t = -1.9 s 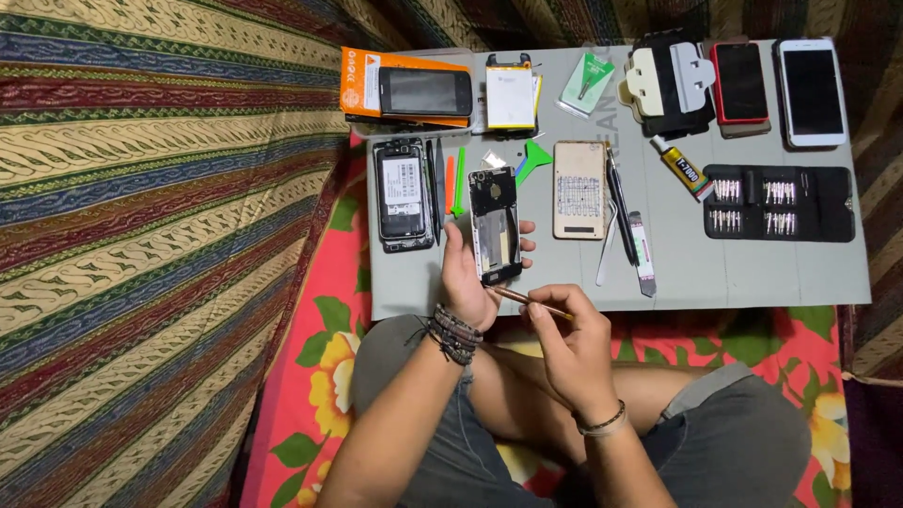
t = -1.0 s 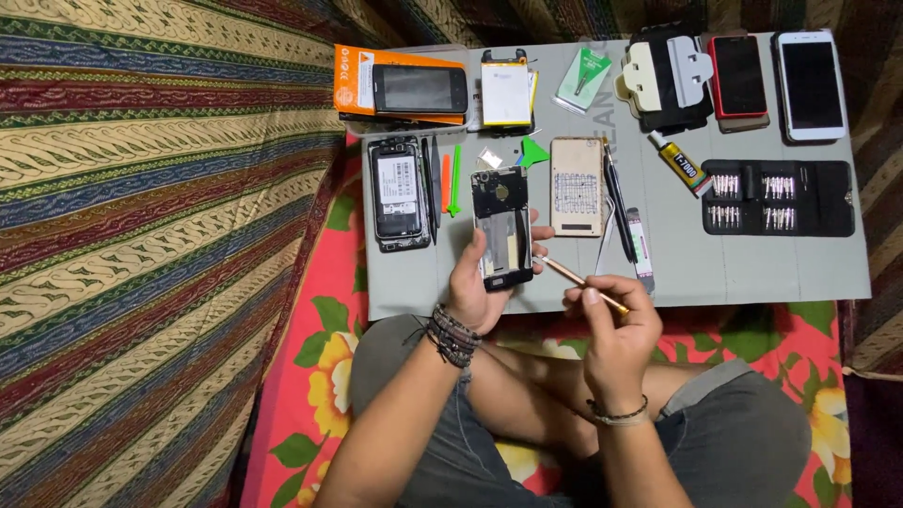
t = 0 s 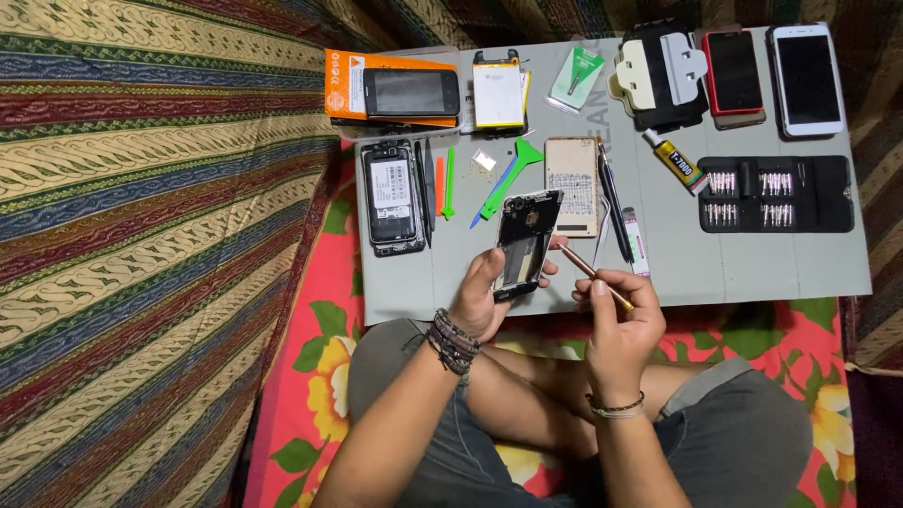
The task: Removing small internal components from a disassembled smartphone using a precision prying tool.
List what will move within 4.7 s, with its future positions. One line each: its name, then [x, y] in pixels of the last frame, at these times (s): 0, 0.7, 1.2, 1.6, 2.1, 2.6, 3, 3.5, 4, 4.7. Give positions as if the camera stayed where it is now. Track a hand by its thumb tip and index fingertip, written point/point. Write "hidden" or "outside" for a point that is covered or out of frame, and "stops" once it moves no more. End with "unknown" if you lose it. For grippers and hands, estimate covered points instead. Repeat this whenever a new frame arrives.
opened smartphone chassis: [526, 244] [552, 216] [536, 214] [456, 204] [467, 209] [471, 212] [474, 214] [496, 226] [501, 231] [502, 237]
copper precision screwdriver: [593, 275] [640, 285] [638, 288] [559, 288] [525, 260] [513, 284] [437, 273] stops
small black speaker module: [516, 292] [542, 266] [532, 264] [474, 251] [483, 259] [485, 261] [488, 263] [500, 279] [505, 284] [512, 286]
left hand: [495, 245]/[544, 237] [518, 191]/[572, 210] [486, 190]/[560, 203] [416, 199]/[470, 178] [423, 202]/[485, 187] [425, 203]/[485, 191] [428, 202]/[490, 192] [449, 209]/[519, 209] [456, 218]/[525, 221] [466, 222]/[522, 231]
right hand: [602, 280]/[603, 276] [645, 289]/[647, 284] [643, 290]/[645, 286] [558, 305]/[552, 291] [505, 291]/[514, 255] [510, 298]/[512, 268] [520, 296]/[522, 270] [504, 287]/[506, 265] [509, 289]/[509, 275] [512, 293]/[508, 275]

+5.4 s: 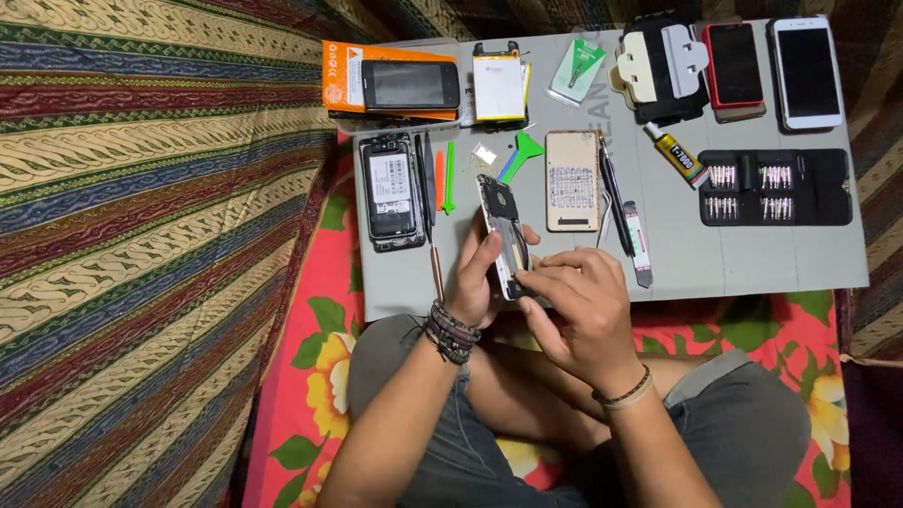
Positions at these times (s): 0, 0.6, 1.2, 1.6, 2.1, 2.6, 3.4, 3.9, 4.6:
opened smartphone chassis: [505, 237] [509, 244] [508, 244] [510, 277] [535, 301] [560, 326] [541, 319] [510, 304] [510, 298]
small black speaker module: [519, 288] [503, 299] [523, 300] [537, 325] [556, 347] [593, 340] [584, 334] [564, 314] [578, 306]
left hand: [491, 232]/[501, 203] [478, 227]/[540, 227] [483, 240]/[525, 214] [531, 303]/[540, 297] [561, 334]/[561, 338] [587, 346]/[576, 351] [573, 337]/[564, 345] [537, 317]/[532, 298] [546, 311]/[535, 290]
right hand: [518, 294]/[515, 274] [515, 298]/[511, 287] [548, 300]/[540, 291] [557, 313]/[544, 314] [569, 333]/[560, 348] [590, 346]/[590, 316] [573, 338]/[585, 305] [551, 342]/[581, 289] [572, 332]/[591, 283]

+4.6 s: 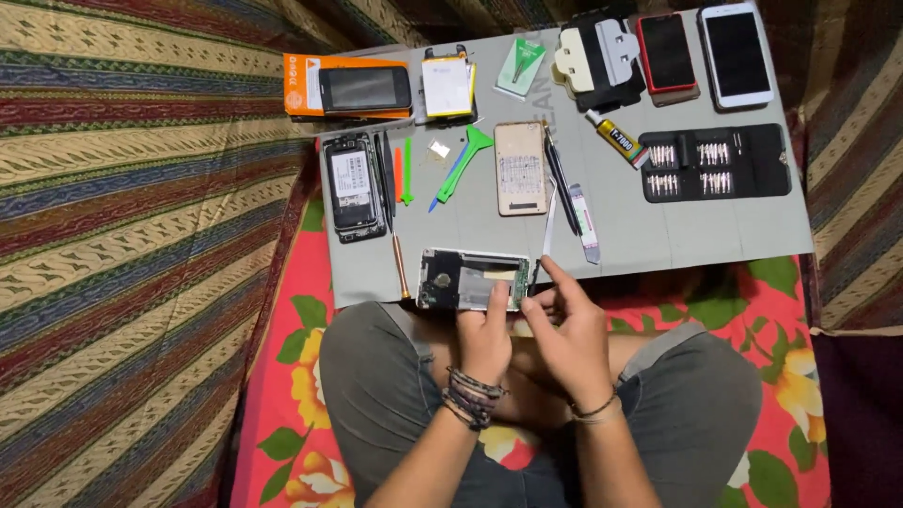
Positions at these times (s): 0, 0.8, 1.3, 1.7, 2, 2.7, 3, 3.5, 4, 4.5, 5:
opened smartphone chassis: [474, 281] [462, 281] [401, 273] [335, 278] [336, 269] [343, 262] [383, 195] [409, 209] [415, 214] stops
copper precision screwdriver: [399, 264] [399, 264] [399, 264] [399, 264] [399, 264] [432, 268] [499, 274] [477, 285] stops
small black speaker module: [535, 284] [554, 303] [522, 292] [467, 222] [471, 214] stops
left hand: [506, 291]/[498, 272] [479, 300]/[486, 271] [426, 286]/[424, 258] [289, 277]/[348, 253] [280, 284]/[350, 253] [293, 262]/[356, 243] [333, 199]/[404, 178] [362, 216]/[432, 198] [370, 220]/[444, 206] stops
right hand: [528, 307]/[545, 261] [574, 321]/[549, 290] [528, 314]/[524, 287] [468, 243]/[474, 231] [428, 270]/[434, 252] [438, 298]/[424, 281] [472, 326]/[479, 288] [508, 304]/[498, 291] [492, 308]/[484, 296] stops

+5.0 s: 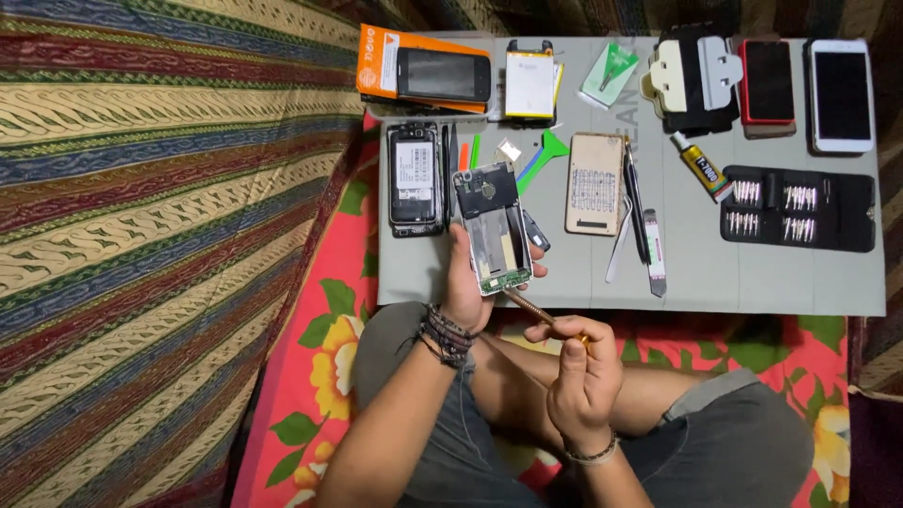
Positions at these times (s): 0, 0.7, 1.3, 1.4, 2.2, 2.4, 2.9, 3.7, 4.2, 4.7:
copper precision screwdriver: [543, 315] [546, 314] [546, 315] [545, 315] [532, 300] stops
left hand: [448, 228]/[520, 223] [451, 228]/[522, 224] [454, 229]/[522, 226] [453, 229]/[522, 225] [444, 227]/[518, 243] [444, 225]/[517, 243] [443, 224]/[513, 238] stops
right hand: [572, 341]/[559, 325] [574, 341]/[561, 326] [573, 338]/[562, 325] [570, 339]/[560, 324] [546, 293]/[532, 280] [539, 297]/[526, 278] [539, 299]/[526, 279] [534, 302]/[515, 293] stops

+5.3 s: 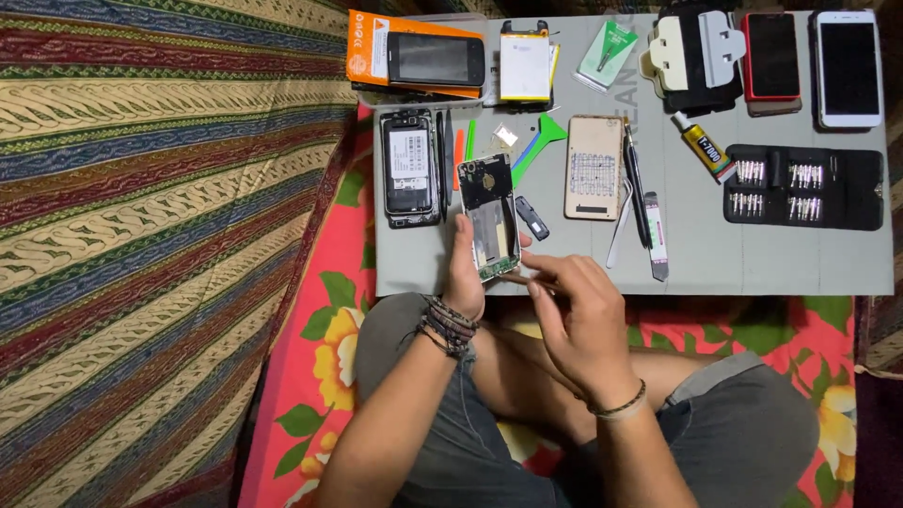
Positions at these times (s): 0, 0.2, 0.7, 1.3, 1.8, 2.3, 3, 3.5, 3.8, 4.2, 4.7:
copper precision screwdriver: [536, 284] [538, 282] [539, 286] [539, 287] [541, 288] [546, 291] [565, 293] [592, 284] [597, 283] [606, 290] [606, 293]
left hand: [449, 210]/[516, 228] [444, 207]/[517, 226] [450, 210]/[518, 227] [446, 209]/[513, 222] [448, 209]/[513, 224] [452, 209]/[517, 226] [452, 211]/[516, 227] [445, 209]/[513, 224] [449, 208]/[516, 226] [454, 211]/[512, 201] [452, 213]/[512, 200]
right hand: [533, 281]/[522, 262] [530, 281]/[530, 254] [531, 290]/[526, 275] [534, 293]/[530, 276] [550, 293]/[540, 283] [553, 294]/[546, 284] [570, 292]/[565, 284] [615, 294]/[606, 282] [619, 295]/[611, 282] [628, 299]/[616, 284] [632, 300]/[616, 287]

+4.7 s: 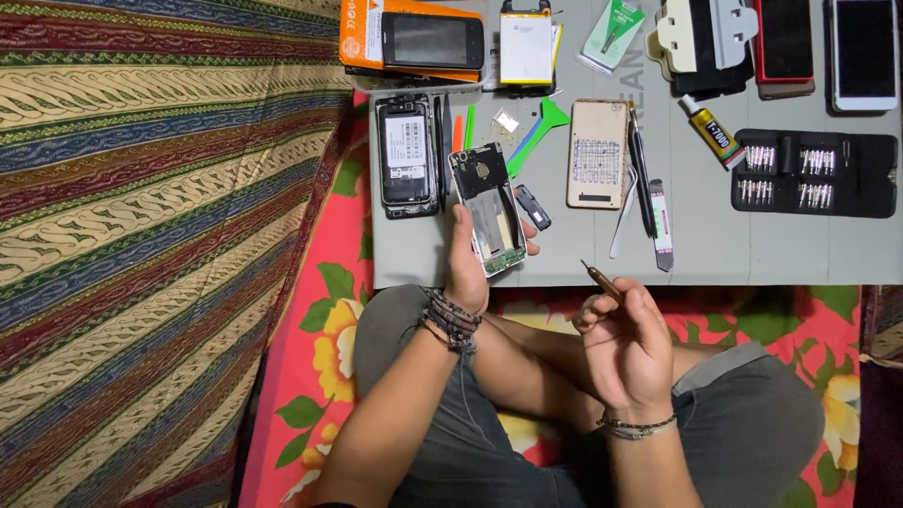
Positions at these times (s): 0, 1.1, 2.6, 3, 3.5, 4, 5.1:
opened smartphone chassis: [488, 209] [499, 211] [507, 229] [501, 231] [501, 231] [505, 235] [505, 241]
copper precision screwdriver: [610, 288] [554, 302] [590, 267] [587, 266] [579, 263] [610, 241] [538, 254]
left hand: [452, 206]/[513, 192] [453, 208]/[528, 197] [515, 241]/[502, 231] [511, 241]/[490, 236] [507, 243]/[475, 244] [513, 246]/[470, 230] [508, 248]/[472, 225]
right hand: [636, 295]/[620, 281] [560, 315]/[556, 296] [592, 301]/[591, 288] [588, 298]/[590, 289] [580, 282]/[574, 268] [614, 262]/[607, 251] [534, 269]/[555, 254]

